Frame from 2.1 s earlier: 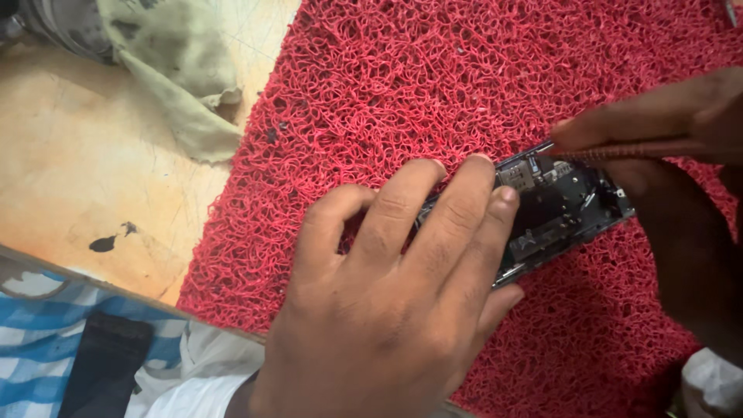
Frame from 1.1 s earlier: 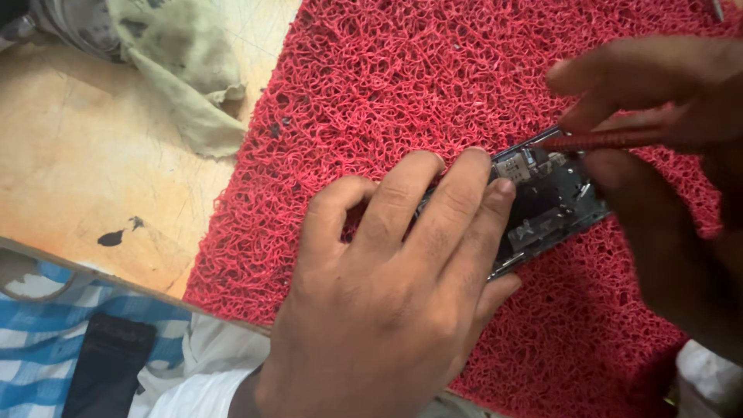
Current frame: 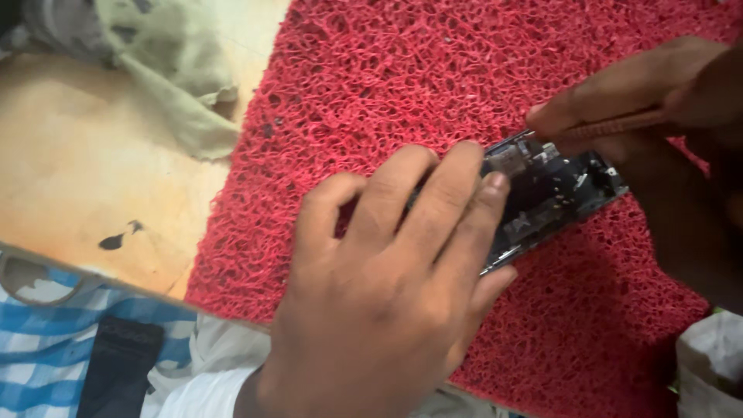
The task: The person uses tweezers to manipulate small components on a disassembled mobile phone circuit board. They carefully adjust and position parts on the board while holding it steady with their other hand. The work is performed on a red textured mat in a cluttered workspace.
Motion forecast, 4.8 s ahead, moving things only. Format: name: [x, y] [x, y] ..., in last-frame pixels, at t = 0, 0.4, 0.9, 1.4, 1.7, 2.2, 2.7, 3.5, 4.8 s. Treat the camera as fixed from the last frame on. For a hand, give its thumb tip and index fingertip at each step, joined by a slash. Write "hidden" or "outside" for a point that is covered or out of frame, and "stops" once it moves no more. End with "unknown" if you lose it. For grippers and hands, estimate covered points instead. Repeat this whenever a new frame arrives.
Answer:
disassembled black mobile phone: [514, 203] [514, 199] [519, 200] [521, 207] [521, 205] [519, 208] [523, 210] [524, 217] outside
thin red screwdriver: [619, 124] [619, 120] [624, 130] [624, 140] [636, 126] [625, 132] [647, 134] [639, 140] hidden
left hand: [508, 275]/[490, 176] [510, 277]/[490, 176] [520, 282]/[501, 176] [519, 284]/[499, 177] [520, 284]/[501, 179] [521, 286]/[500, 181] [525, 290]/[501, 189] [521, 292]/[503, 194] outside
right hand: [597, 111]/[587, 100] [573, 135]/[578, 118] [623, 117]/[584, 59] [604, 126]/[579, 130] [585, 120]/[563, 125] [585, 125]/[546, 127] [589, 132]/[594, 120] [584, 142]/[599, 132] outside

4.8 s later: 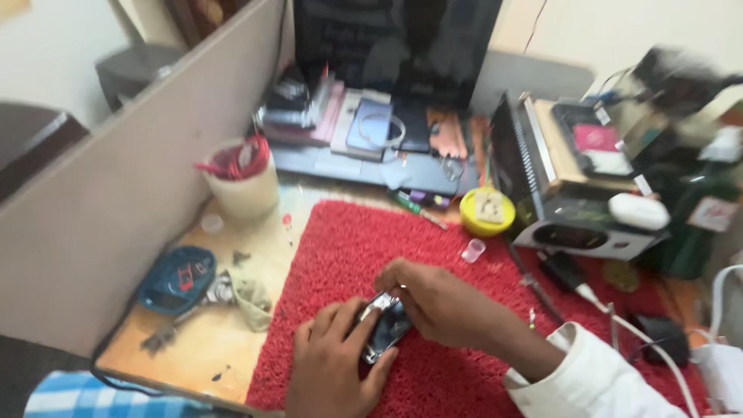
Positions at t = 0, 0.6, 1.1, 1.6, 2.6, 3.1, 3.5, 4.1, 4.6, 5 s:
disassembled black mobile phone: [381, 327] [401, 296] [434, 209] [447, 183] [479, 130] [473, 134] [470, 133] [471, 132] [478, 126] [482, 127]
thin red screwdriver: hidden [417, 244] [494, 168] [523, 144] [556, 140] [544, 111] [531, 111] [536, 118] [532, 101] [543, 91]
left hand: [391, 357]/[369, 309] [407, 319]/[394, 269] [416, 238]/[412, 164] [429, 218]/[430, 136] [444, 177]/[476, 69] [444, 176]/[478, 71] [445, 177]/[474, 74] [443, 178]/[472, 74] [443, 171]/[469, 66] [446, 168]/[451, 72]
right hand: [396, 295]/[385, 285] [426, 249]/[422, 232] [477, 157]/[496, 136] [503, 147]/[532, 134] [555, 151]/[570, 127] [548, 124]/[554, 106] [533, 122]/[539, 105] [535, 127]/[540, 115] [541, 111]/[537, 99] [547, 103]/[538, 88]

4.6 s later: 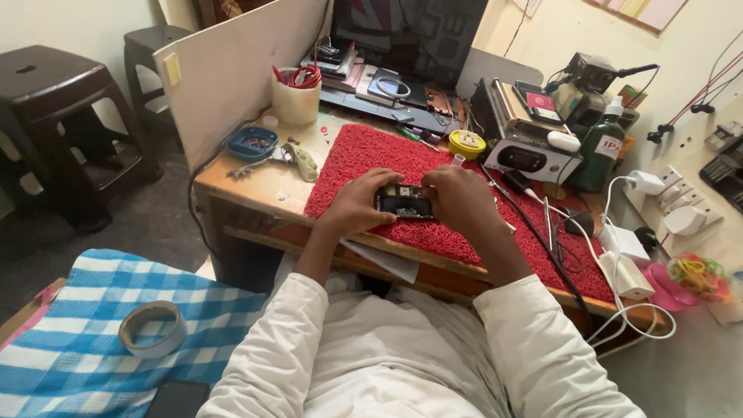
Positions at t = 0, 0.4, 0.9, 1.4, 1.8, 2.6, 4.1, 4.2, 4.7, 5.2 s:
disassembled black mobile phone: [406, 202] [407, 201] [410, 200] [409, 199] [416, 201] [420, 198] [422, 189] [424, 189] [421, 199] [419, 196]
thin red screwdriver: [425, 188] [428, 185] [431, 185] [433, 186] [480, 198] hidden hidden hidden hidden hidden
left hand: [392, 223]/[400, 178] [393, 221]/[392, 178] [397, 220]/[393, 182] [398, 221]/[394, 182] [401, 220]/[399, 183] [404, 218]/[403, 186] [406, 210]/[407, 176] stops
right hand: [429, 191]/[427, 188] [430, 188]/[427, 184] [426, 187]/[428, 187] [436, 192]/[442, 192] [475, 195]/[480, 196] [660, 223]/[656, 219] [627, 283]/[634, 278] [629, 281]/[637, 278] [615, 277]/[628, 272] [686, 275]/[704, 259]

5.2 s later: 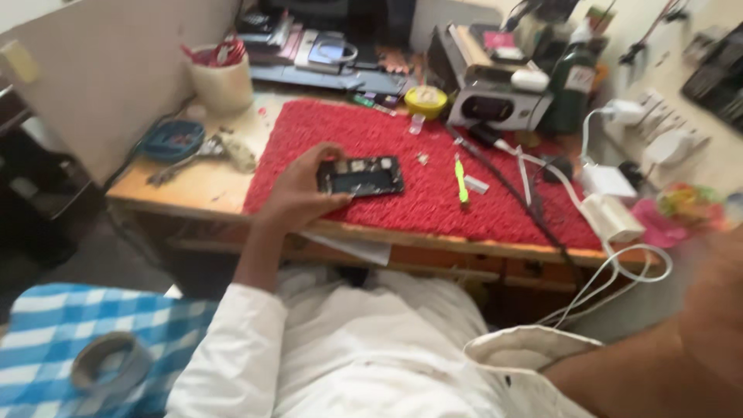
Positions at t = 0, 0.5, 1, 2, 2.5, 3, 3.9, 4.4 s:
disassembled black mobile phone: [361, 176] [348, 178] [346, 180] [340, 182] [340, 181] [339, 182] [337, 182] [343, 184]
thin red screwdriver: hidden [413, 181] [388, 172] [374, 174] [375, 172] [374, 182] [347, 167] [380, 143]
left hand: [347, 198]/[340, 155] [336, 204]/[328, 156] [336, 205]/[329, 157] [332, 205]/[327, 161] stops
right hand: [661, 230]/[680, 207] [401, 190]/[403, 181] [377, 173]/[381, 164] [365, 174]/[367, 166] [363, 174]/[368, 164] [362, 184]/[363, 176] [343, 195]/[340, 188] [369, 155]/[370, 161]

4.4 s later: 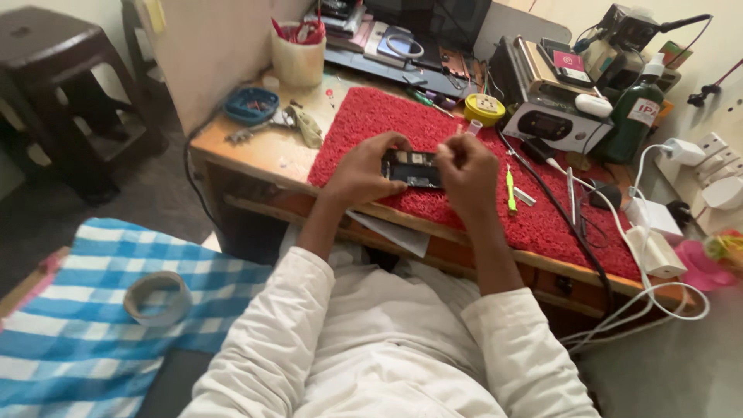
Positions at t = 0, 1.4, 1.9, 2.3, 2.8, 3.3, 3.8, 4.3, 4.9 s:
thin red screwdriver: [456, 136] [464, 140] [436, 133] [438, 124] [491, 160] [468, 172] [460, 170] [469, 161] [469, 166]
right hand: [443, 146]/[442, 152] [469, 141]/[465, 122] [441, 135]/[436, 124] [444, 135]/[440, 126] [475, 173]/[478, 159] [460, 196]/[459, 188] [464, 195]/[456, 190] [460, 194]/[454, 190] [457, 199]/[458, 192]

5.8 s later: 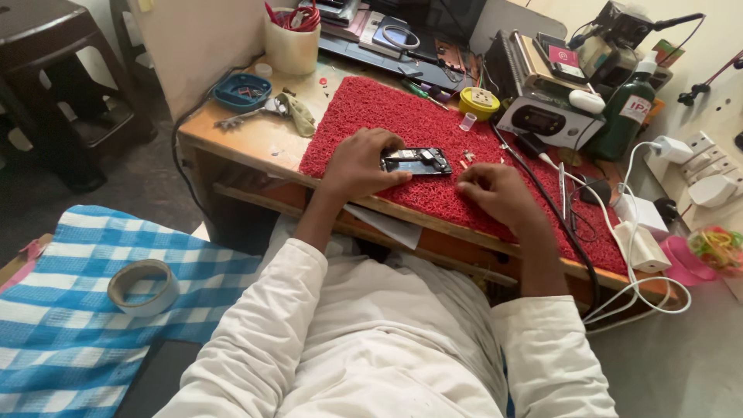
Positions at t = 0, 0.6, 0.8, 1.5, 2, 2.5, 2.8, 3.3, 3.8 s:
thin red screwdriver: [466, 167] hidden hidden hidden [452, 178] [453, 171] [454, 168] [455, 161] [476, 156]
right hand: [460, 189]/[459, 186] [459, 189]/[452, 187] [456, 183]/[455, 181] [455, 184]/[448, 184] [447, 195]/[449, 191] [446, 192]/[454, 189] [446, 186]/[458, 185] [446, 179]/[457, 179] [472, 173]/[467, 177]

